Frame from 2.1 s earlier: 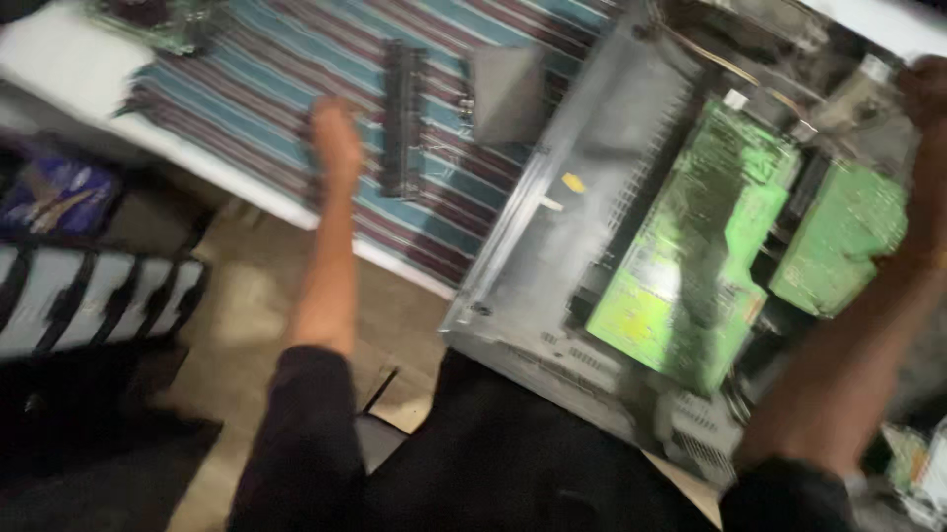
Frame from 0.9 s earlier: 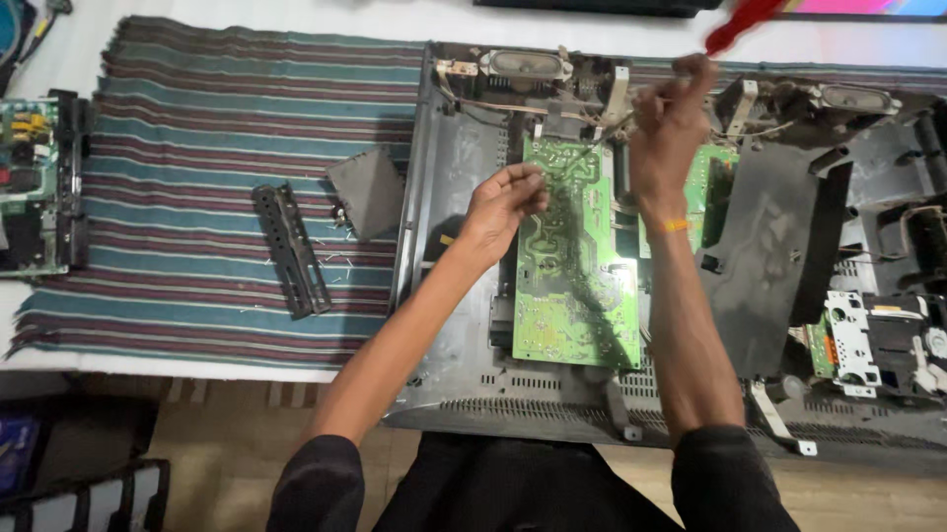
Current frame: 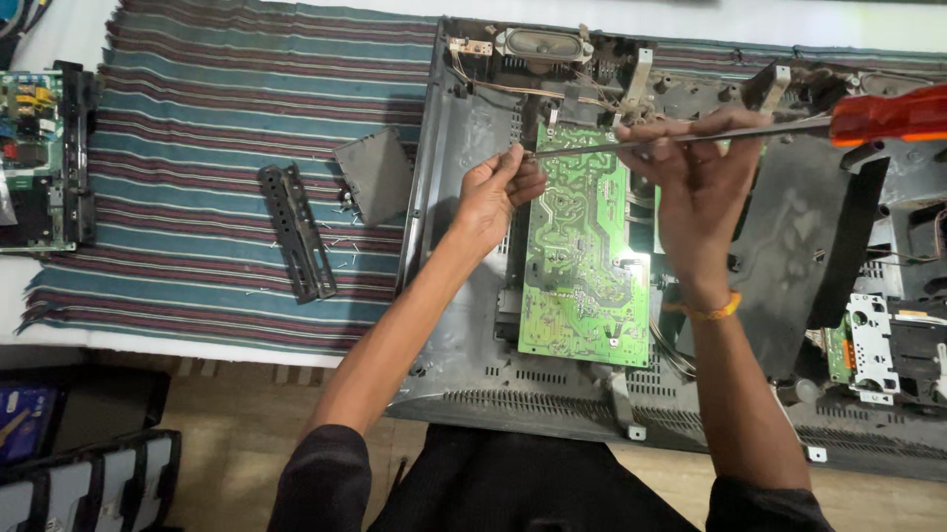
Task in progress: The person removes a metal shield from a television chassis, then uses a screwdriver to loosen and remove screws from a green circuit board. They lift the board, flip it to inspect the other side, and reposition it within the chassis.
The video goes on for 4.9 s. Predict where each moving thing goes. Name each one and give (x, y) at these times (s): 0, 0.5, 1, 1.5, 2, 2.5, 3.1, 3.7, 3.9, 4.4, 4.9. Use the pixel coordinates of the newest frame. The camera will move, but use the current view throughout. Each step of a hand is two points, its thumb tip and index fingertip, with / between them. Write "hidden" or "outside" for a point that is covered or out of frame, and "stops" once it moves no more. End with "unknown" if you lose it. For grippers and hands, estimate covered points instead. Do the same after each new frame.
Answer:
long screwdriver with red handle: (769, 130) (672, 39) (625, 51) (618, 65) (609, 74) (592, 67) (606, 41) (602, 51) (600, 54) (597, 63) (593, 70)
small metal screw: (528, 154) (560, 124) (556, 128) stops
left hand: (515, 149)/(526, 159) (536, 159)/(544, 184) (534, 156)/(544, 183) (533, 156)/(542, 183) (531, 155)/(541, 183) (529, 153)/(539, 180) (514, 145)/(525, 169) (390, 121)/(409, 133) (286, 172)/(296, 180) (263, 271)/(253, 261) (259, 281)/(243, 269)
right hand: (672, 134)/(698, 132) (644, 47)/(655, 39) (625, 44)/(636, 34) (623, 48)/(631, 39) (621, 53)/(626, 40) (601, 20)/(602, 30) (602, 22)/(605, 16) (593, 36)/(597, 25) (593, 33)/(610, 32) (602, 42)/(602, 38) (597, 38)/(603, 44)

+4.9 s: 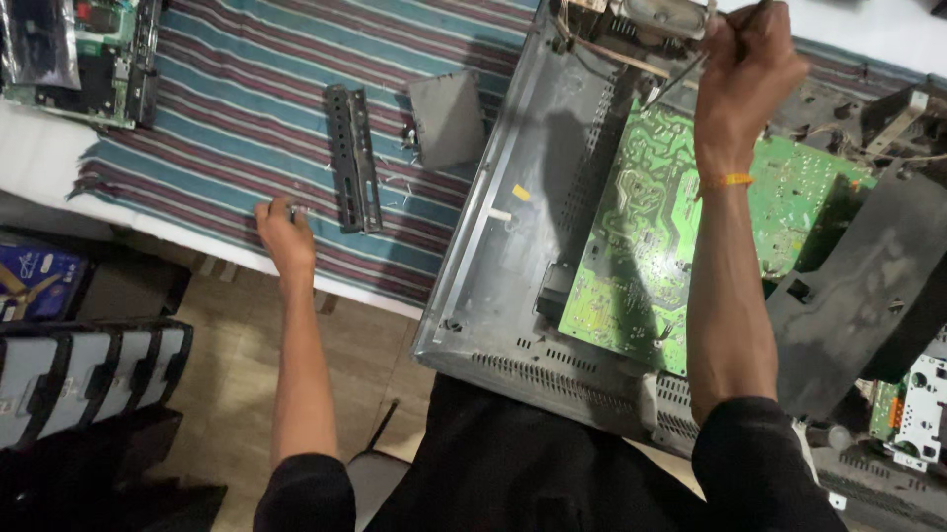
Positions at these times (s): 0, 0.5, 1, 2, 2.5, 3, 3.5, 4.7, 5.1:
long screwdriver with red handle: (710, 52) (702, 67) (783, 34) (866, 292) (872, 336) (914, 275) (881, 252) (864, 243) (862, 241)
small metal screw: hidden hidden hidden (633, 179) (648, 200) (681, 266) (653, 274) (630, 278) (629, 278)
left hand: (302, 202)/(289, 186) (291, 196)/(284, 181) (309, 153)/(311, 144) (626, 171)/(635, 182) (650, 182)/(647, 206) (624, 191)/(618, 213) (625, 193)/(617, 214) (553, 132)/(555, 158) (509, 124)/(516, 149)
right hand: (726, 15)/(732, 23) (725, 18)/(718, 31) (890, 42)/(892, 11) (835, 262)/(843, 275) (817, 278)/(843, 293) (792, 252)/(812, 263) (763, 245)/(789, 247) (770, 236)/(778, 233) (773, 231)/(783, 237)

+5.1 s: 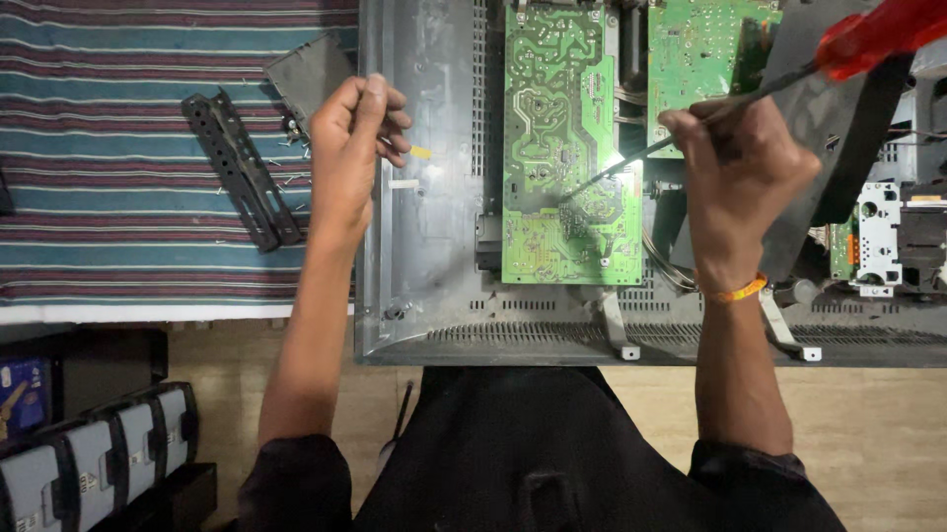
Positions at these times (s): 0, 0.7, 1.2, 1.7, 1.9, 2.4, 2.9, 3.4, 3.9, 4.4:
long screwdriver with red handle: (772, 86) (747, 91) (664, 145) (668, 145) (690, 139) (713, 135) (723, 254) (713, 191) (766, 274) (817, 325)
small metal screw: hidden hidden hidden hidden hidden hidden (506, 192) (518, 167) (595, 264) (642, 276)
left hand: (374, 82)/(398, 106) (181, 154)/(213, 167) (206, 203)/(197, 203) (226, 230)/(220, 227) (233, 243)/(233, 233) (330, 165)/(338, 157) (485, 184)/(500, 189) (499, 147)/(519, 182) (438, 191)/(441, 203) (447, 199)/(448, 210)
right hand: (684, 106)/(695, 108) (684, 96)/(688, 97) (716, 124)/(696, 132) (719, 133)/(698, 133) (727, 129)/(715, 133) (762, 133)/(769, 122) (694, 232)/(722, 241) (678, 167)/(709, 167) (727, 259)/(755, 261) (746, 298)/(757, 305)

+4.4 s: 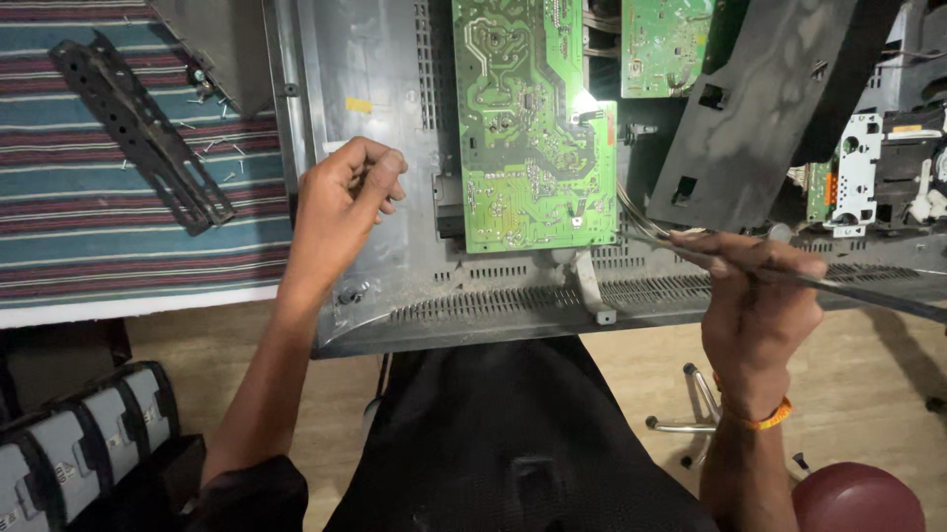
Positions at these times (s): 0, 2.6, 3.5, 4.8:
long screwdriver with red handle: (796, 278) (673, 193) (720, 234) (777, 234)
left hand: (397, 160)/(400, 172) (162, 151)/(149, 145) (160, 10)/(159, 17) (429, 185)/(454, 177)
right hand: (724, 251)/(736, 259) (728, 204)/(719, 191) (704, 212)/(705, 215) (695, 219)/(696, 206)

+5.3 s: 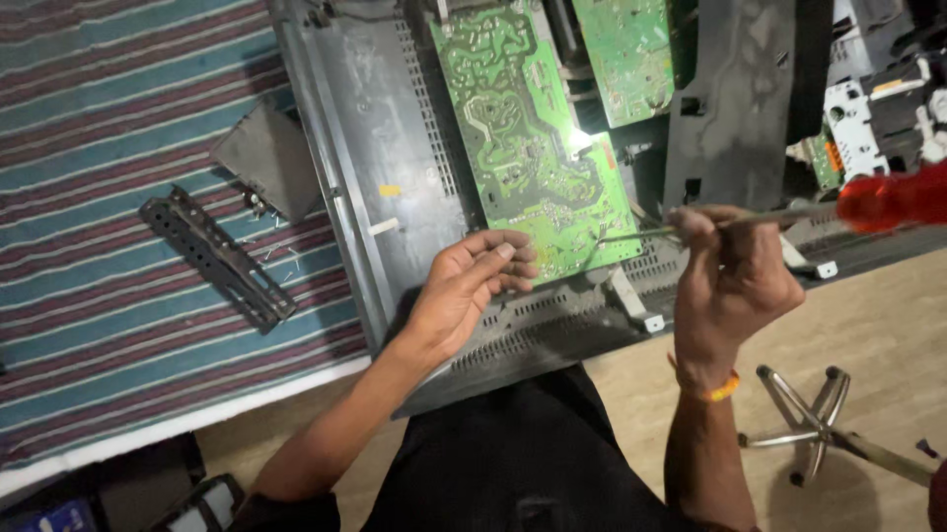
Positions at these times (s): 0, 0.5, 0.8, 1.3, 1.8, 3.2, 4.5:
long screwdriver with red handle: (792, 216) (806, 245) (799, 253) (788, 241) (781, 248) (738, 282) (686, 274)
small metal screw: hidden hidden hidden (542, 235) (538, 239) (525, 287) hidden
left hand: (506, 250)/(526, 245) (535, 241)/(545, 229) (540, 235)/(554, 238) (529, 230)/(548, 231) (521, 229)/(536, 238) (419, 247)/(444, 226) (484, 261)/(506, 245)
right hand: (696, 205)/(698, 210) (697, 228)/(708, 224) (862, 244)/(893, 243) (816, 222)/(840, 231) (756, 245)/(795, 240) (634, 281)/(655, 277) (594, 254)/(602, 235)

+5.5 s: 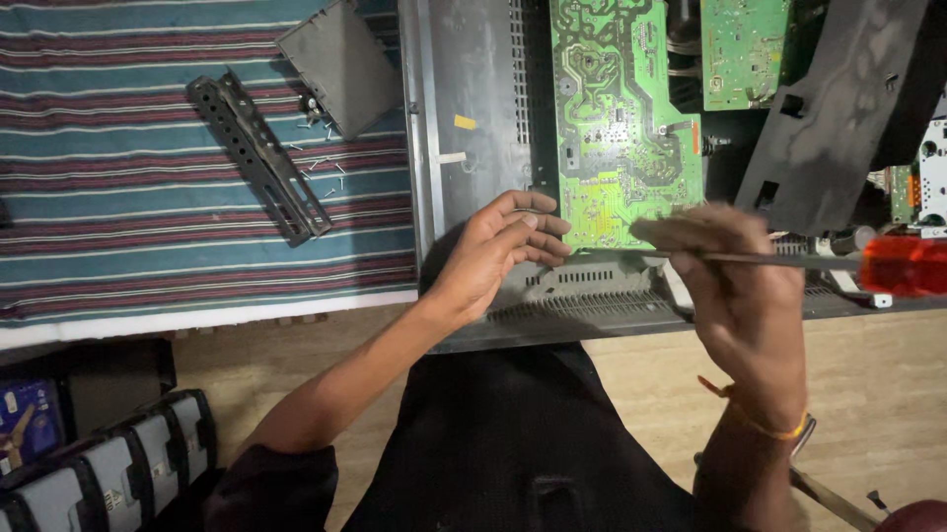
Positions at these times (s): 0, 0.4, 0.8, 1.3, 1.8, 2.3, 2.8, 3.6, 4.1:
long screwdriver with red handle: (792, 262) (790, 246) (788, 229) (802, 242) (838, 230) (835, 199) (834, 182) (850, 197) (792, 194)
left hand: (537, 221)/(552, 209) (537, 216)/(553, 206) (533, 209)/(552, 202) (625, 261)/(635, 252) (634, 264)/(631, 251) (621, 256)/(619, 248) (606, 245)/(617, 233) (602, 248)/(609, 238) (589, 244)/(599, 236)
right hand: (673, 246)/(685, 224) (665, 241)/(671, 229) (664, 237)/(660, 216) (678, 254)/(686, 231) (828, 219)/(866, 191) (770, 218)/(809, 162) (811, 175)/outside (827, 162)/outside (773, 239)/(794, 134)

